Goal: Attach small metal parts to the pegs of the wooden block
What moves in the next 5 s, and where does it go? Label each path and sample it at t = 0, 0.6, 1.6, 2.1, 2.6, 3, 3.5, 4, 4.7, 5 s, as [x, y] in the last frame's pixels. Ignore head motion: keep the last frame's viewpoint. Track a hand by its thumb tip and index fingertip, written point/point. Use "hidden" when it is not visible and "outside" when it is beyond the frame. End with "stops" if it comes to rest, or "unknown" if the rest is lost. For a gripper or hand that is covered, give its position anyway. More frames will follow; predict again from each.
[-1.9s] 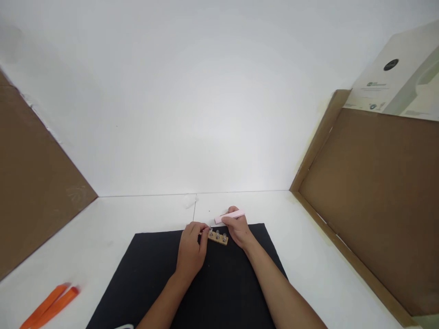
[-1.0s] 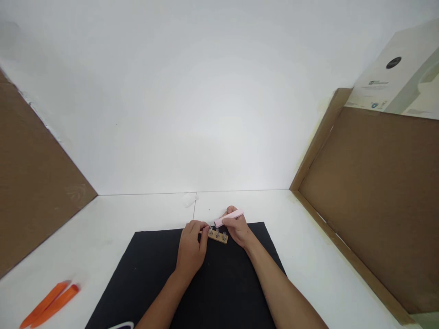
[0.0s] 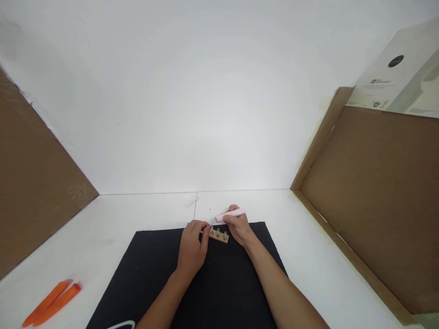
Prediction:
left hand: [208, 227]/[210, 230] [207, 227]/[209, 230] [206, 227]/[210, 229] [207, 227]/[209, 229] [207, 227]/[210, 228] [207, 227]/[210, 228] [205, 227]/[209, 226] [204, 226]/[207, 225] [203, 226]/[199, 225] [204, 229]/[203, 228]

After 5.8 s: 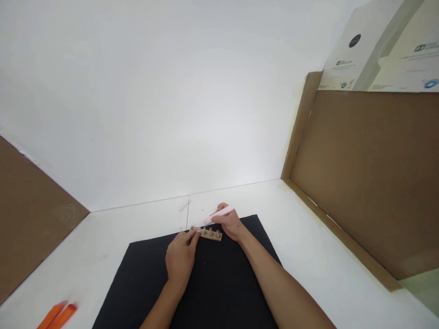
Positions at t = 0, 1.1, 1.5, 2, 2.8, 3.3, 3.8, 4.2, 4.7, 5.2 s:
small metal part: [206, 232] hidden hidden [206, 233] [206, 234] [202, 236] [197, 237] [198, 238] [196, 232] [202, 232]
left hand: [197, 231]/[199, 231] [209, 247]/[208, 232] [209, 245]/[208, 229] [204, 240]/[207, 233] [206, 237]/[206, 234] [202, 234]/[203, 232] [195, 233]/[199, 246] [192, 234]/[198, 246] [198, 231]/[200, 232] [202, 233]/[204, 233]
right hand: [211, 219]/[220, 212] [212, 219]/[220, 210] [212, 218]/[220, 210] [215, 213]/[221, 202] [215, 214]/[220, 199] [215, 215]/[219, 204] [214, 216]/[219, 205] stops

